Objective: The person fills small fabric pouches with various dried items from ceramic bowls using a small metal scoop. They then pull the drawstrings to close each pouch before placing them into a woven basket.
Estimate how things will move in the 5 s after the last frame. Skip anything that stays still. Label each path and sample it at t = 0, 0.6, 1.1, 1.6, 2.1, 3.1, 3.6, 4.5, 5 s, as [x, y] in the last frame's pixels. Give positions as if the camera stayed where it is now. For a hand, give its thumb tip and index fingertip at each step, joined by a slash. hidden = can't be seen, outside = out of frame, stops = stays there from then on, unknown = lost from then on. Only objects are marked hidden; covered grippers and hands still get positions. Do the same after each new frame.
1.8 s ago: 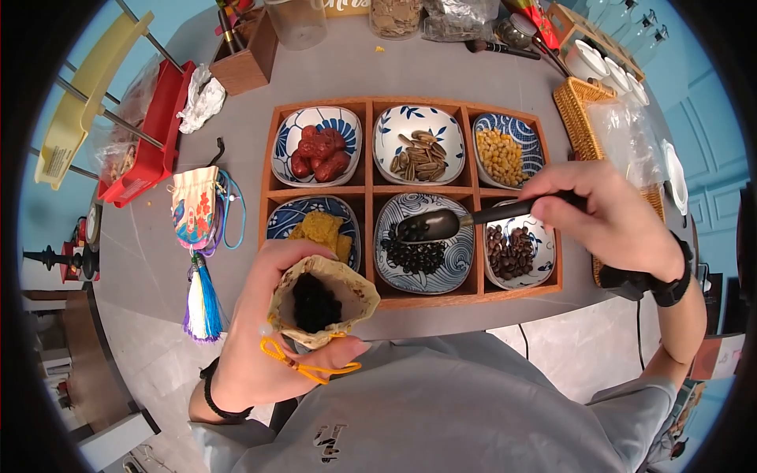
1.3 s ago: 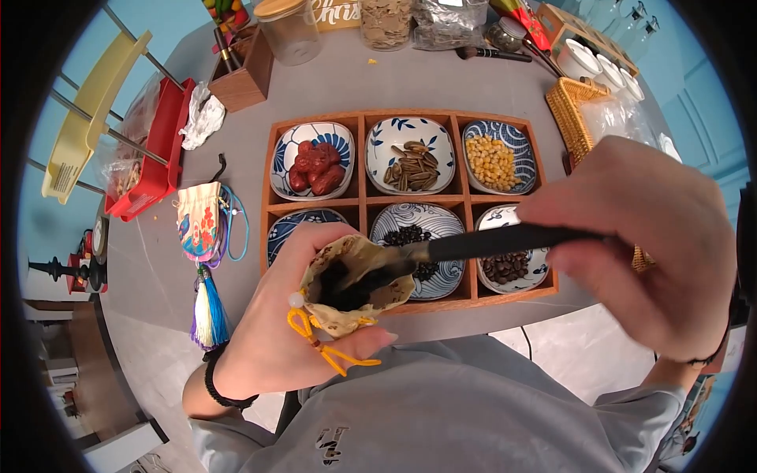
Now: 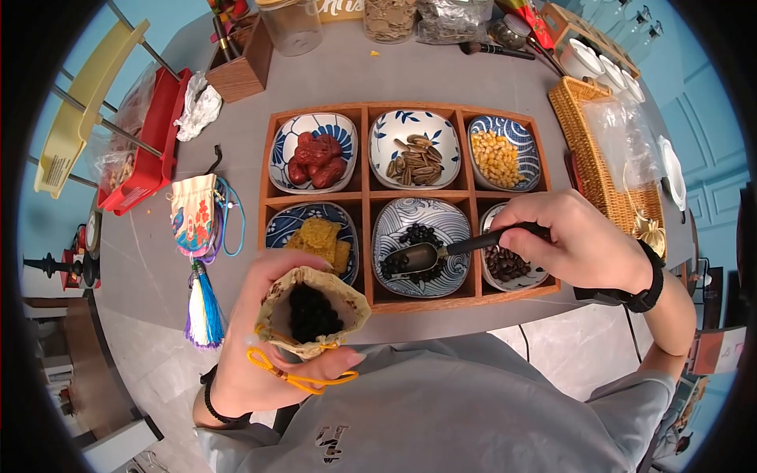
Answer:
metal scoop with black handle: [447, 251] [501, 211] [542, 161] [533, 142] [524, 132] [532, 102] [563, 109] [552, 184] [559, 191]
gold pouch with yellow drawstring: [312, 312] [334, 290] [336, 307] [354, 369] [352, 384] [347, 387] [342, 395] [248, 383] [280, 417]
wooden divided tray with bowls: [416, 195] [416, 195] [416, 195] [423, 197] [409, 196] [401, 196] [409, 204] stops
left hand: [362, 366]/[317, 266] [375, 348]/[336, 241] [378, 372]/[345, 260] [383, 406]/[363, 328] [379, 413]/[354, 342] [373, 412]/[346, 346] [375, 423]/[342, 352] [337, 424]/[250, 315] [350, 464]/[298, 365]
right hand: [510, 239]/[504, 234] [595, 206]/[583, 198] [619, 195]/[611, 179] [565, 185]/[559, 200] [560, 174]/[550, 195] [537, 171]/[551, 164] [572, 159]/[571, 170] [555, 217]/[573, 217] [560, 185]/[558, 167]

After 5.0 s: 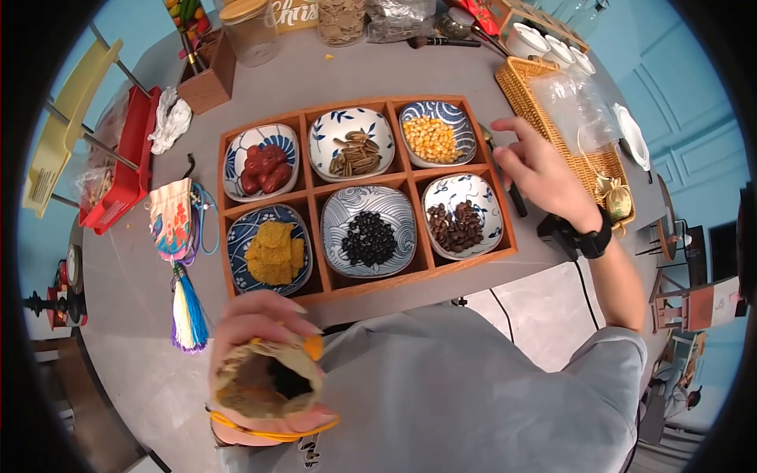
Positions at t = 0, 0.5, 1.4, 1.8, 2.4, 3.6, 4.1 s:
gold pouch with yellow drawstring: [267, 380] [311, 345] [343, 392] [371, 380] [387, 322] [501, 366] [606, 316]
left hand: [337, 422]/[277, 326] [369, 379]/[321, 302] [375, 390]/[348, 317] [354, 357]/[353, 333] [340, 338]/[341, 306] [425, 347]/[436, 357] [504, 350]/[448, 291]
right hand: [501, 151]/[499, 136] [482, 145]/[481, 148] [380, 378]/[403, 359] [413, 343]/[414, 321] [435, 309]/[432, 285] [469, 354]/[461, 274] [504, 350]/[487, 299]

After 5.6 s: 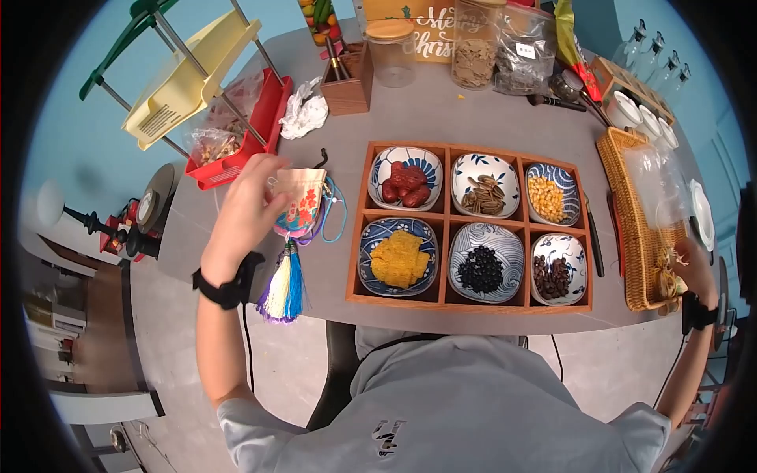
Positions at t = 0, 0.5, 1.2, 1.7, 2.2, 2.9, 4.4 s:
metal scoop with black handle: [591, 220] [591, 220] [591, 220] [591, 220] [591, 220] [591, 220] [430, 225]
peach floral fabric pouch: [298, 201] [297, 202] [393, 292] [401, 303] [409, 306] [342, 336] [335, 291]
left hand: [285, 198]/[284, 169] [284, 199]/[277, 182] [349, 314]/[365, 300] [360, 326]/[373, 313] [373, 363]/[370, 332] [401, 351]/[354, 272] [353, 319]/[327, 243]
right hand: [677, 266]/[679, 251] [675, 261]/[677, 241] [445, 309]/[447, 291] [472, 325]/[425, 316] [467, 337]/[467, 324] [491, 329]/[460, 305] [488, 268]/[460, 228]

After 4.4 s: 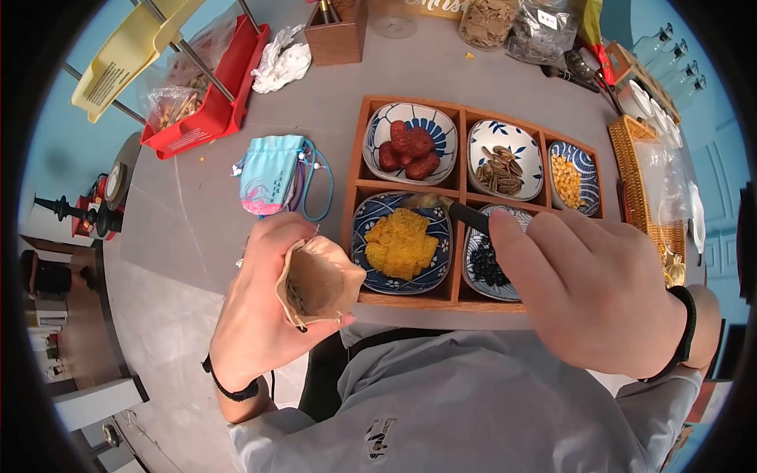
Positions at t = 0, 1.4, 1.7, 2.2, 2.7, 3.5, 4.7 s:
metal scoop with black handle: [452, 209] [427, 206] [423, 207] [352, 222] [463, 207] [428, 221] [422, 234]
peach floral fabric pouch: [319, 281] [316, 261] [308, 256] [324, 253] [315, 255] [311, 255] [307, 259]
left hand: [345, 320]/[312, 230] [337, 309]/[311, 215] [328, 301]/[302, 212] [338, 301]/[315, 212] [329, 304]/[306, 214] [334, 302]/[301, 216] [323, 305]/[299, 216]
right hand: [529, 274]/[508, 225] [488, 190]/[481, 183] [486, 191]/[479, 189] [472, 229]/[444, 198] [531, 197]/[534, 187] [484, 197]/[491, 201] [475, 194]/[474, 208]

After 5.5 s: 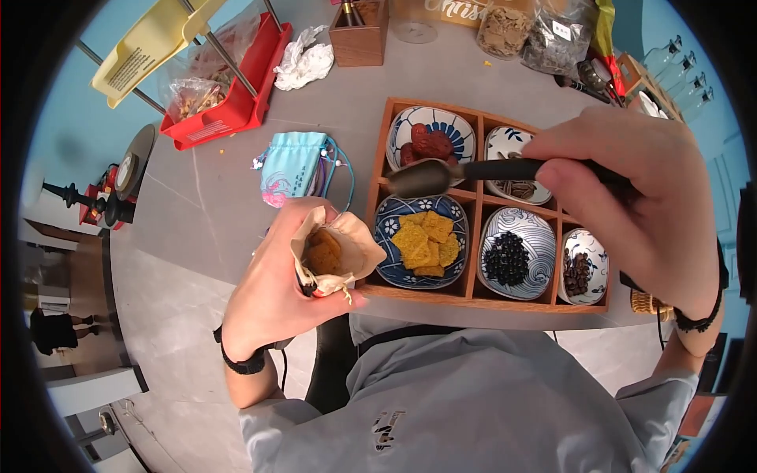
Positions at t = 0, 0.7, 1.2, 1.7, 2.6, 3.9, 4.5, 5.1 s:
metal scoop with black handle: [464, 171] [458, 223] [441, 238] [452, 214] [474, 223] [440, 232] [442, 231] [435, 223]
right hand: [539, 188]/[532, 166] [507, 198]/[512, 197] [493, 212]/[498, 217] [518, 179]/[515, 199] [530, 222]/[532, 209] [489, 204]/[487, 207] [494, 196]/[490, 209] [485, 188]/[482, 200]

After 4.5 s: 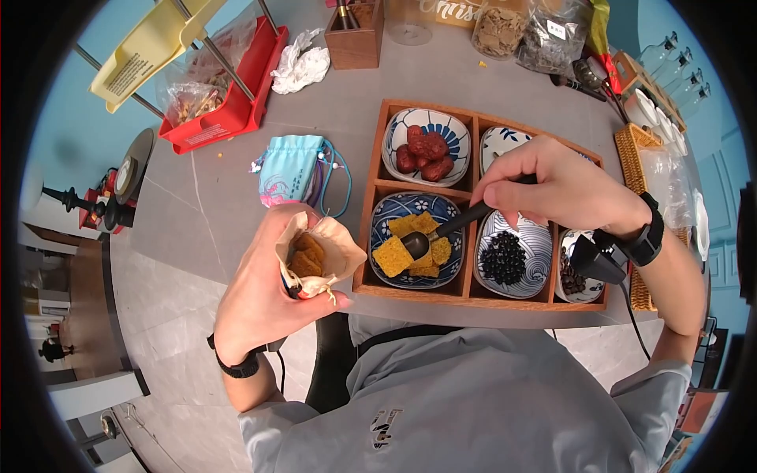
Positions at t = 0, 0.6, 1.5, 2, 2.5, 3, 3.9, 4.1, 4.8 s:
metal scoop with black handle: [438, 232] [431, 224] [378, 212] [604, 106] [630, 204] [617, 211] [644, 219] stops
peach floral fabric pouch: [318, 254] [331, 253] [325, 251] [288, 270] [435, 342] [525, 334] [576, 326] [574, 333] [541, 338]
left hand: [342, 302]/[315, 222] [342, 300]/[327, 217] [333, 297]/[318, 216] [347, 329]/[299, 227] [481, 400]/[458, 285] [538, 383]/[554, 288] [523, 326]/[545, 297] [510, 335]/[536, 303] [463, 344]/[470, 310]
right hand: [490, 196]/[486, 209] [480, 188]/[477, 200] [449, 181]/[434, 171] [665, 163]/[651, 140] [641, 253]/[639, 240] [620, 260]/[627, 241] [587, 339]/[595, 311] [595, 339]/[597, 309] [600, 349]/[610, 321]

